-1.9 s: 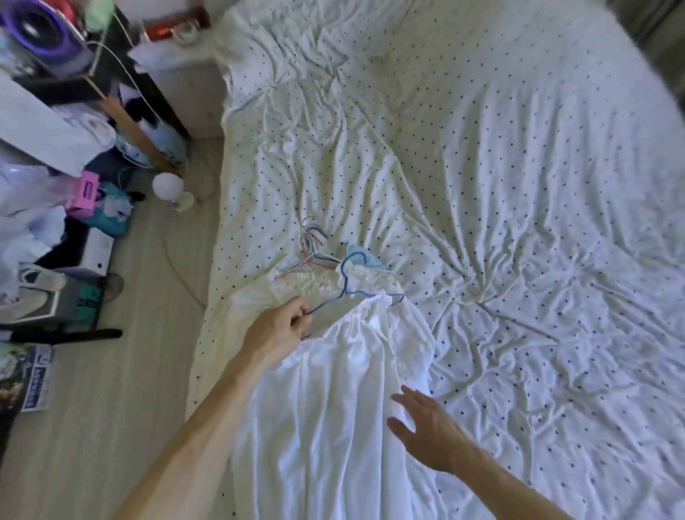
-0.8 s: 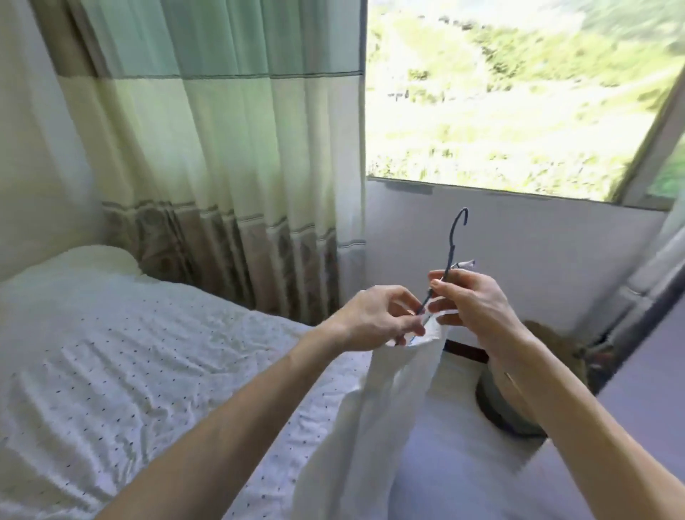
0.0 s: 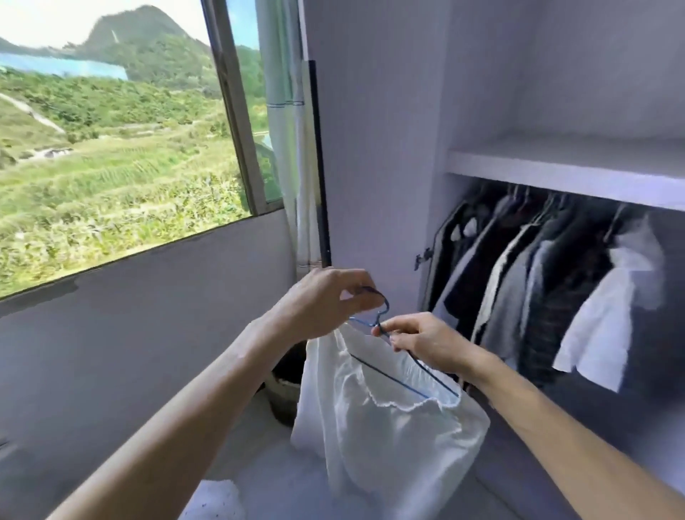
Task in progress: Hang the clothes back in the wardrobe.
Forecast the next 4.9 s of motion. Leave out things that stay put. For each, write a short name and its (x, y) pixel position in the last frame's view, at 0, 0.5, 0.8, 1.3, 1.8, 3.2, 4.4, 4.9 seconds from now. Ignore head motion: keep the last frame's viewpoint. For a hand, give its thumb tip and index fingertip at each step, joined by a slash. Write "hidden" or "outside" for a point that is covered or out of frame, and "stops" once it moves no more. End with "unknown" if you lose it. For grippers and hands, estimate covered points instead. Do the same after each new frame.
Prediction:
white skirt on blue hanger: (391, 440) (492, 480) (533, 515) outside (611, 489) (606, 352) hidden hidden
left hand: (380, 296)/(376, 297) (540, 334)/(537, 339) (605, 353)/(603, 359) (609, 379)/(623, 360) (541, 298)/(556, 270) (596, 200)/(599, 171) unknown
right hand: (397, 339)/(374, 337) (609, 467)/(594, 458) outside outside (669, 382)/(669, 381) (645, 279)/(658, 266) outside unknown

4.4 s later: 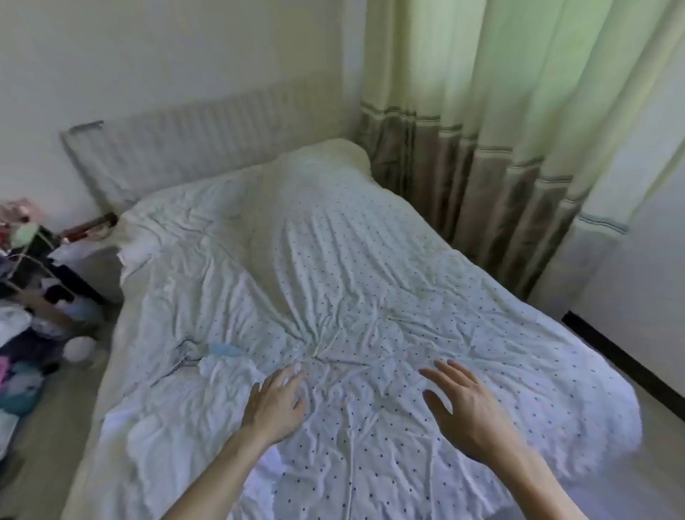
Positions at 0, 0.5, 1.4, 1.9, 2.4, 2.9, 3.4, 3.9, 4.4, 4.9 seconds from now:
cream strappy dress on white hanger: (187, 450) (187, 450) (187, 450) (131, 439) (112, 458) (218, 488) outside outside outside outside
left hand: (304, 394)/(303, 368) outside/(163, 504) (102, 445)/(105, 429) (128, 397)/(130, 398) (114, 418)/(118, 419) (245, 395)/(252, 392) outside unknown
right hand: (423, 387)/(419, 360) (308, 444)/(295, 417) (173, 448)/(181, 428) (190, 445)/(191, 422) (140, 391)/(151, 394) (326, 397)/(313, 396) outside unknown

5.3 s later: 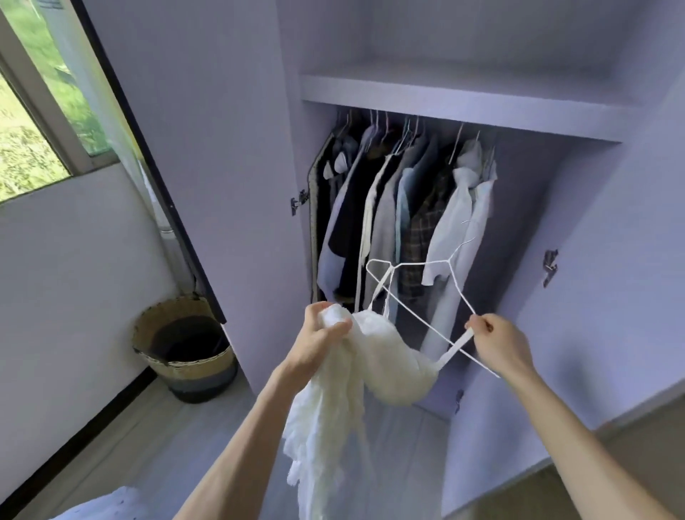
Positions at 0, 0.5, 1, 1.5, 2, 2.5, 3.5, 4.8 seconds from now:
cream strappy dress on white hanger: (353, 370) (440, 314) (479, 274) (499, 288) (503, 265) (502, 224) (455, 243) hidden
left hand: (350, 320)/(334, 305) (442, 263)/(433, 247) (487, 239)/(479, 236) (517, 257)/(515, 263) (528, 220)/(525, 211) (506, 195)/(505, 179) (437, 183)/(441, 153) outside
right hand: (478, 319)/(469, 331) (526, 270)/(515, 270) (532, 194)/(528, 197) (541, 201)/(537, 205) (552, 197)/(551, 194) (550, 187)/(549, 181) (454, 172)/(451, 170) outside

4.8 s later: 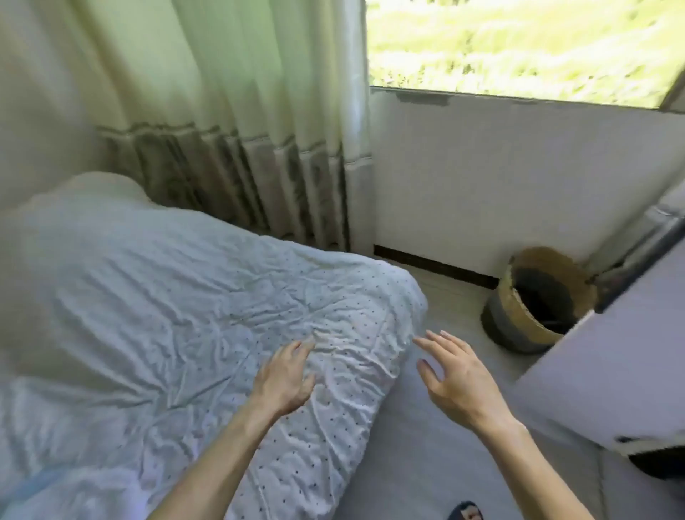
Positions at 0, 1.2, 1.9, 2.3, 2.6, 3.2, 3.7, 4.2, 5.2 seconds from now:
ruffled floral dress on white hanger: hidden outside outside outside outside (300, 420) (432, 349) (517, 373) outside
left hand: (318, 368)/(312, 339) outside outside outside outside (237, 278)/(244, 290) (512, 255)/(513, 269) (655, 358)/(636, 351) outside
right hand: (418, 359)/(415, 332) outside outside outside outside/(31, 476) (373, 236)/(367, 222) (558, 247)/(552, 234) (600, 391)/(583, 397) outside

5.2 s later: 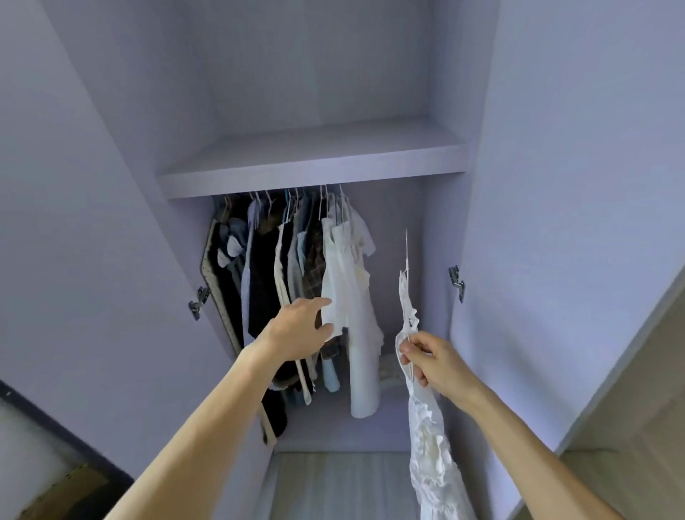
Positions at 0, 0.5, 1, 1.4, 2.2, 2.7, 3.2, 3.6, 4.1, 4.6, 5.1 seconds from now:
ruffled floral dress on white hanger: (430, 450) (389, 328) (377, 275) (372, 280) (379, 305) stops
left hand: (332, 322)/(329, 296) (318, 215)/(316, 174) (323, 182)/(312, 156) (321, 185)/(311, 158) (243, 446)/(211, 416) unknown
right hand: (405, 345)/(405, 359) (384, 252)/(385, 261) (366, 221)/(364, 228) (353, 236)/(349, 242) (299, 344)/(287, 343) unknown

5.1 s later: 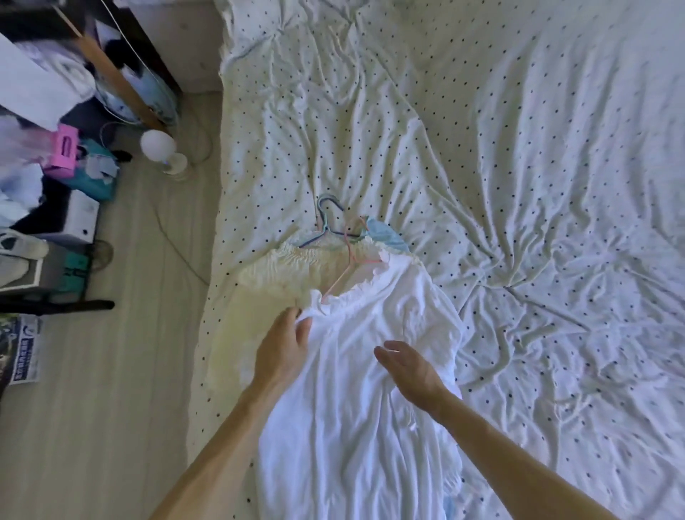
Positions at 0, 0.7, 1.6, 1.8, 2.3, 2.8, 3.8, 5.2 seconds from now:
white blouse on pink hanger: (359, 397) outside outside hidden outside outside hidden hidden
left hand: (306, 318)/(301, 322) outside unknown
right hand: (376, 348)/(383, 344) outside unknown

